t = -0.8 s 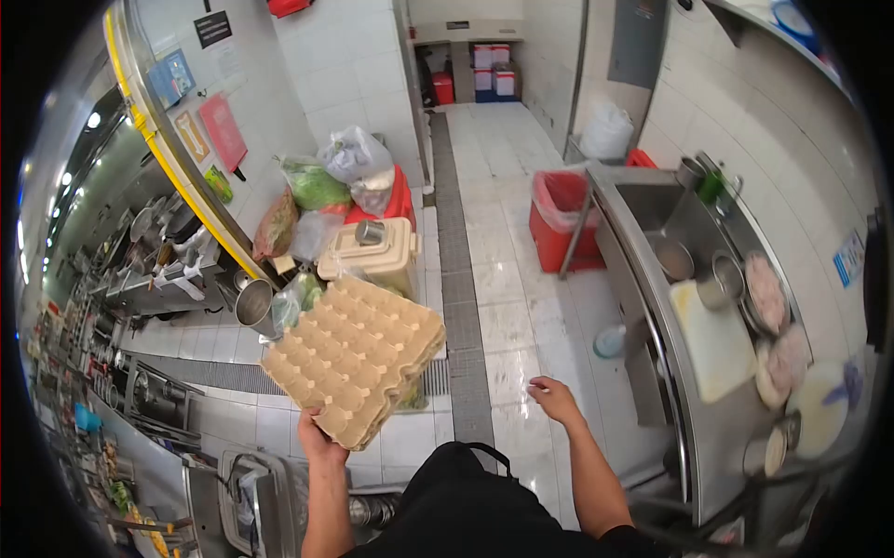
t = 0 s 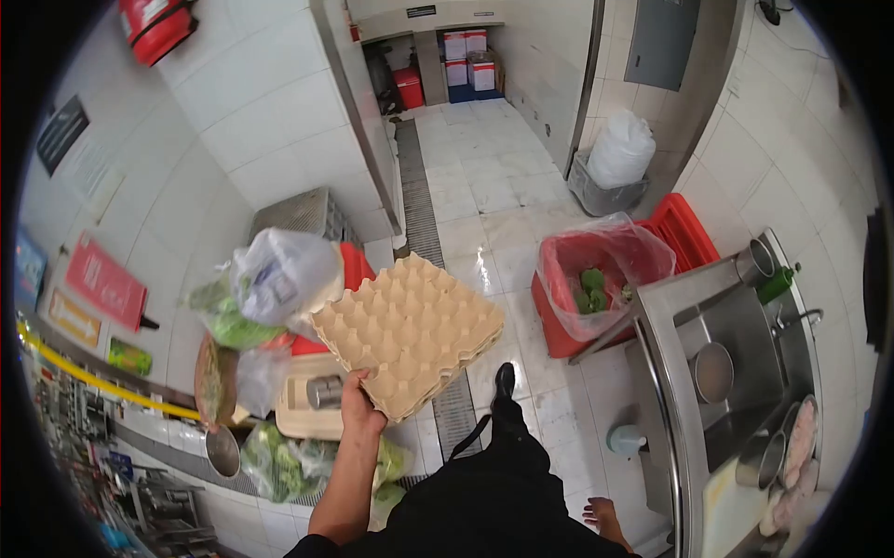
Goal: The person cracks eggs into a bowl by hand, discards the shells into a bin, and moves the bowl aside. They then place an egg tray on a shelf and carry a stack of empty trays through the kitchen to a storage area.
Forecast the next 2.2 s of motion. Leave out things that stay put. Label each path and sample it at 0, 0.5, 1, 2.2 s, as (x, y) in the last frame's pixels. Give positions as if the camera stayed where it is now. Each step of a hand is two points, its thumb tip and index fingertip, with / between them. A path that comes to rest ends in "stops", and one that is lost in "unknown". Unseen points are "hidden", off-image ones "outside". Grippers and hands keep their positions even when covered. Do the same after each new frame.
stack of brown cardboard egg trays: (408, 335) (407, 183) (448, 87) (429, 43)
left hand: (366, 368)/(376, 350) (381, 202)/(386, 199) (426, 90)/(431, 94) (414, 41)/(415, 44)
right hand: (589, 495)/(587, 497) (547, 217)/(547, 220) (563, 201)/(562, 206) (452, 45)/(450, 50)

